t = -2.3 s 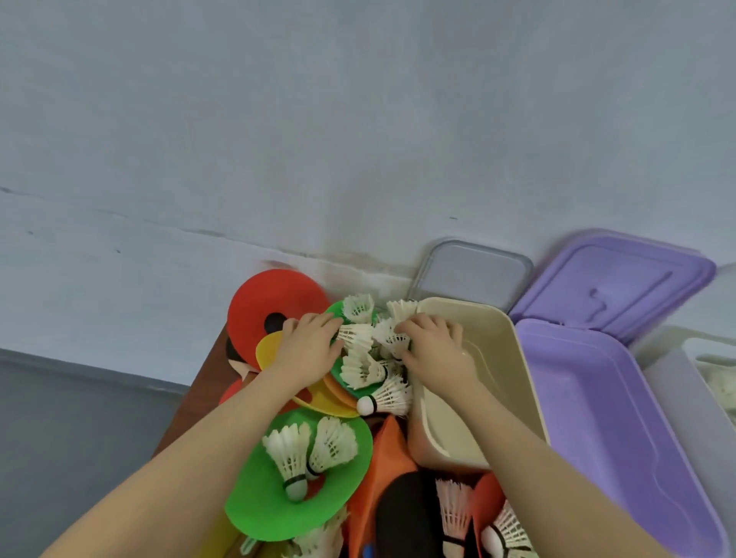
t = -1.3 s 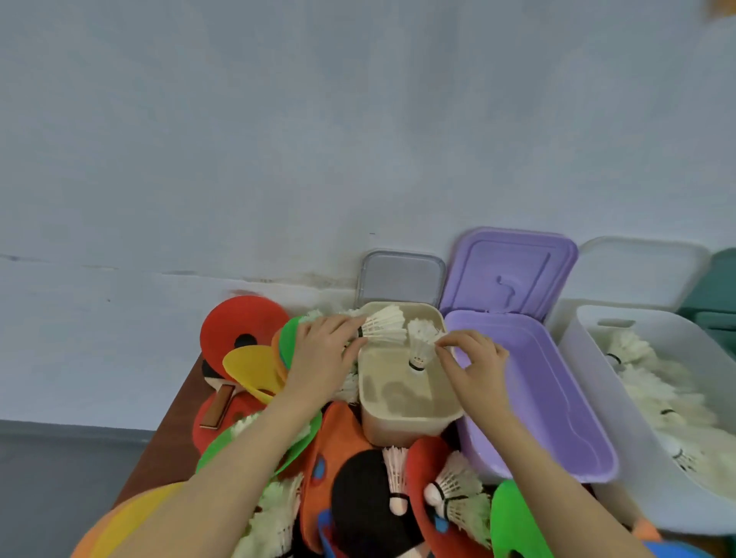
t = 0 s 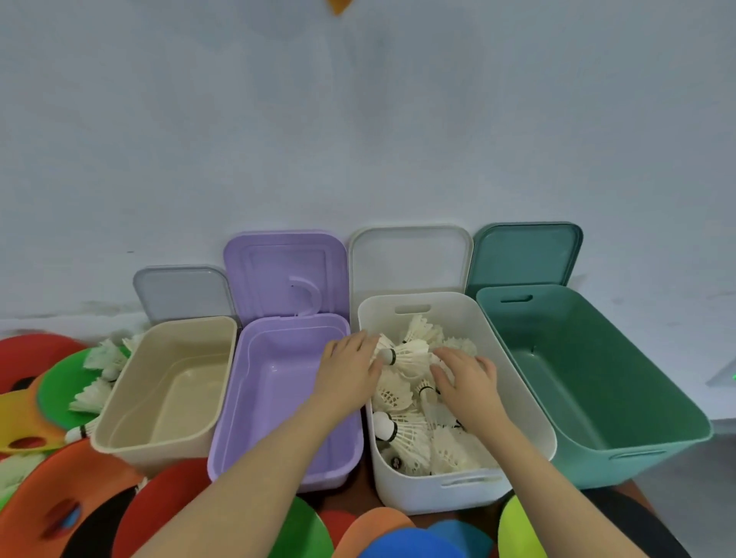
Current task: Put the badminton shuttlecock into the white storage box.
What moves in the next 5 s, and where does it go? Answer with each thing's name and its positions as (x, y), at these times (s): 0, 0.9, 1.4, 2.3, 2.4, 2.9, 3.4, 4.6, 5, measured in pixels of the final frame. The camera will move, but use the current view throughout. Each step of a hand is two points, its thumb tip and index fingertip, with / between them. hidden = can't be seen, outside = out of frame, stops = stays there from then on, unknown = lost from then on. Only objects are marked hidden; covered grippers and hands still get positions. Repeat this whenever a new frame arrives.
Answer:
white shuttlecock: (406, 358) (325, 356) hidden hidden hidden hidden hidden hidden hidden
white shuttlecock: (105, 358) (107, 356) (108, 355) (58, 337) (80, 346) (300, 355) (437, 371) hidden hidden
white shuttlecock: (147, 347) (147, 347) (144, 352) (115, 347) (146, 348) (349, 352) (484, 374) hidden hidden
left hand: (379, 352)/(378, 332) (73, 358)/(89, 350) (91, 367)/(106, 353) (14, 353)/(38, 340) (36, 354)/(54, 341) (275, 356)/(287, 331) (426, 369)/(437, 346) (182, 407)/(196, 385) (44, 408)/(65, 389)
right hand: (435, 360)/(431, 344) (155, 349)/(155, 336) (121, 343)/(125, 325) (104, 342)/(89, 333) (138, 343)/(121, 333) (359, 355)/(351, 343) (501, 382)/(490, 372) (263, 388)/(268, 372) (111, 389)/(113, 372)

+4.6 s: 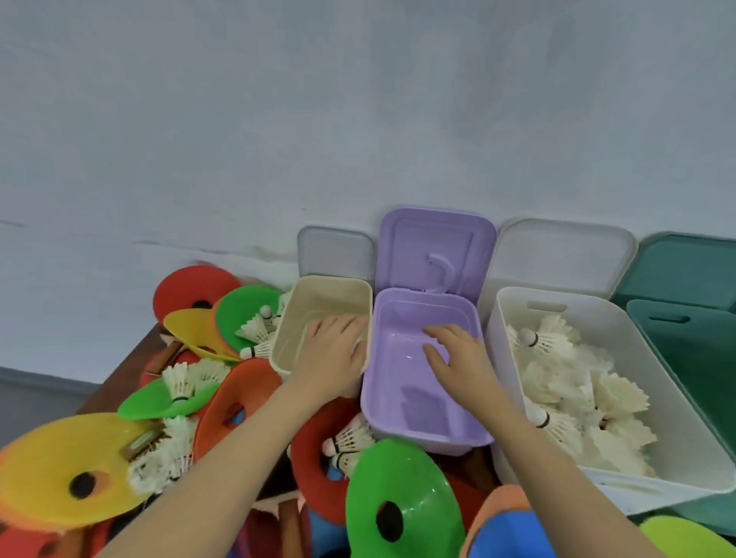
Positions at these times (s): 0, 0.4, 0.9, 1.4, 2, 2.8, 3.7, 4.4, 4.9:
white shuttlecock: (254, 329) (255, 328) (255, 328) (236, 315) (231, 286) (535, 306) (530, 316) hidden hidden
white shuttlecock: (270, 315) (270, 315) (269, 301) (266, 299) (265, 278) (576, 302) (560, 324) hidden hidden
left hand: (361, 347)/(364, 332) (243, 324)/(251, 313) (247, 320)/(258, 316) (228, 322)/(240, 315) (225, 289)/(233, 270) (527, 299)/(536, 287) (529, 308)/(525, 290) (333, 298)/(336, 295) (241, 311)/(250, 307)
right hand: (425, 346)/(423, 334) (291, 320)/(291, 307) (258, 299)/(258, 289) (254, 300)/(256, 305) (272, 278)/(278, 276) (601, 306)/(601, 290) (579, 320)/(570, 305) (396, 296)/(389, 288) (280, 291)/(277, 280)

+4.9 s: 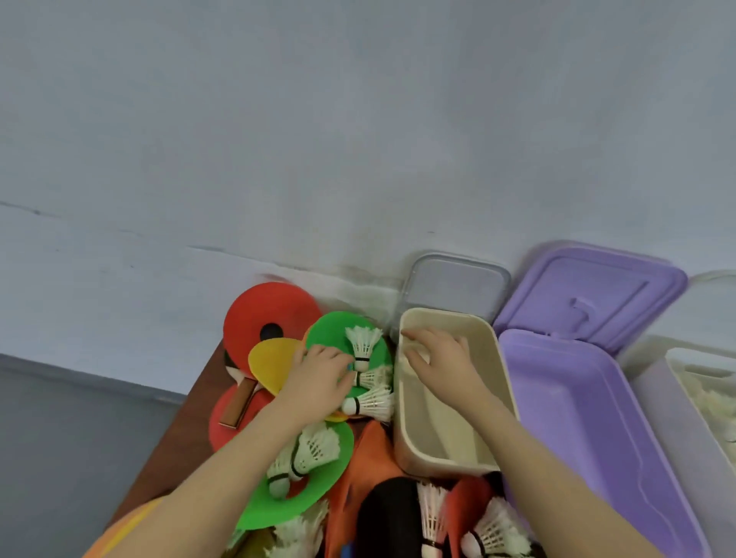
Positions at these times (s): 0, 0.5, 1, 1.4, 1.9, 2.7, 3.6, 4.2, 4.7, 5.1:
white shuttlecock: (370, 403) (366, 400) (358, 372) (405, 373) outside outside hidden hidden hidden hidden
white shuttlecock: (363, 345) (362, 346) (377, 319) (469, 338) outside outside hidden hidden hidden hidden
left hand: (356, 366)/(358, 355) (362, 404)/(358, 382) (346, 380)/(351, 355) (384, 389)/(385, 367) (696, 456)/(678, 418) outside outside/(735, 470) (456, 478)/(437, 444) (264, 444)/(271, 415) (270, 448)/(277, 431)
right hand: (408, 344)/(399, 326) (369, 335)/(360, 329) (392, 319)/(386, 298) (492, 348)/(488, 318) outside outside outside (538, 476)/(513, 445) (289, 461)/(296, 422) (311, 453)/(295, 444)

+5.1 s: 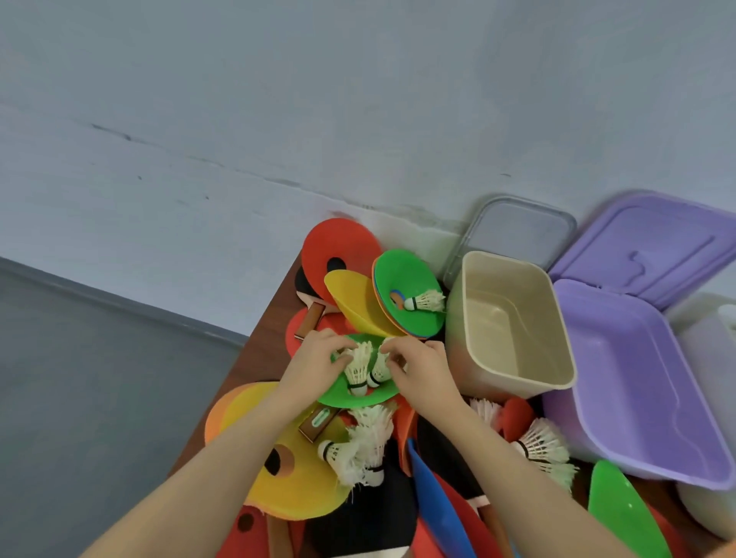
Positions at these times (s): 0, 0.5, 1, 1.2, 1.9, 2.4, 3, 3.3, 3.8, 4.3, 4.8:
white shuttlecock: (358, 367) (370, 347) (345, 332) (342, 330) (345, 331) (549, 442) outside outside outside outside outside
white shuttlecock: (382, 366) (396, 371) (385, 358) (382, 360) (395, 347) (612, 480) outside outside outside outside hidden
left hand: (352, 352)/(357, 340) (375, 366)/(380, 365) (354, 360)/(336, 321) (341, 349)/(327, 311) (335, 326)/(340, 306) (561, 464)/(558, 433) outside outside outside outside outside
right hand: (392, 357)/(379, 347) (424, 374)/(418, 359) (381, 363)/(390, 331) (378, 367)/(388, 350) (407, 360)/(411, 365) (661, 519)/(671, 532) outside outside outside outside outside

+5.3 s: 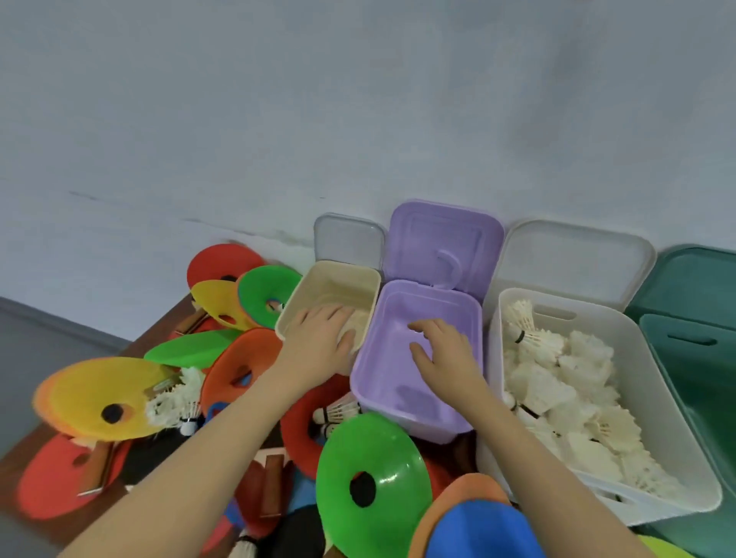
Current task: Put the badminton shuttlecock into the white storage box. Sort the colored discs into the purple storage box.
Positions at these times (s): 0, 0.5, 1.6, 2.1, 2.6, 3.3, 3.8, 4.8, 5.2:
frayed white shuttlecock: (164, 408) hidden (148, 401) (214, 376) (429, 389) (551, 350) (559, 405) hidden hidden
frayed white shuttlecock: (190, 397) (190, 397) (178, 376) (259, 357) (468, 385) (632, 349) (593, 373) stops
left hand: (354, 331)/(352, 310) (200, 347)/(215, 336) (136, 389)/(146, 392) (196, 361)/(209, 357) (419, 368)/(422, 365) (546, 344)/(543, 348) (553, 385)/(532, 377) (588, 444)/(568, 412) outside
right hand: (413, 343)/(409, 327) (245, 349)/(253, 343) (176, 371)/(173, 376) (262, 364)/(254, 368) (489, 400)/(483, 402) (646, 360)/(638, 354) (596, 405)/(597, 367) (659, 469)/(644, 442) outside

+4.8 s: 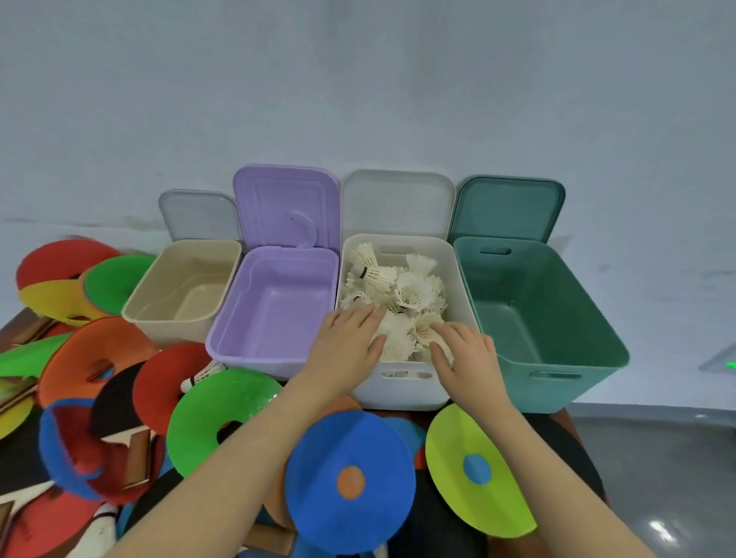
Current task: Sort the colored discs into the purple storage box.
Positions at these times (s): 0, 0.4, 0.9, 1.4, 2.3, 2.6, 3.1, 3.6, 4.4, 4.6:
lime green disc: (480, 468) (480, 468) (482, 468) (438, 466) (344, 465) (317, 460) (315, 456) (299, 416) (262, 292) (273, 293)
pale orange disc: (301, 460) (301, 460) (301, 460) (301, 460) (301, 460) (298, 403) (305, 391) (278, 344) (242, 234) (261, 240)
left hand: (381, 336)/(378, 319) (440, 424)/(445, 408) (451, 469)/(431, 421) (397, 462)/(396, 414) (280, 490)/(265, 431) (268, 461)/(253, 413) (258, 457)/(258, 407) (235, 430)/(226, 380) (218, 290)/(212, 267) (238, 284)/(235, 258)
right hand: (434, 342)/(429, 327) (509, 417)/(509, 400) (537, 470)/(536, 431) (486, 463)/(476, 428) (400, 465)/(398, 439) (370, 452)/(369, 432) (365, 452)/(365, 420) (356, 401)/(352, 364) (305, 279)/(300, 258) (312, 279)/(312, 263)

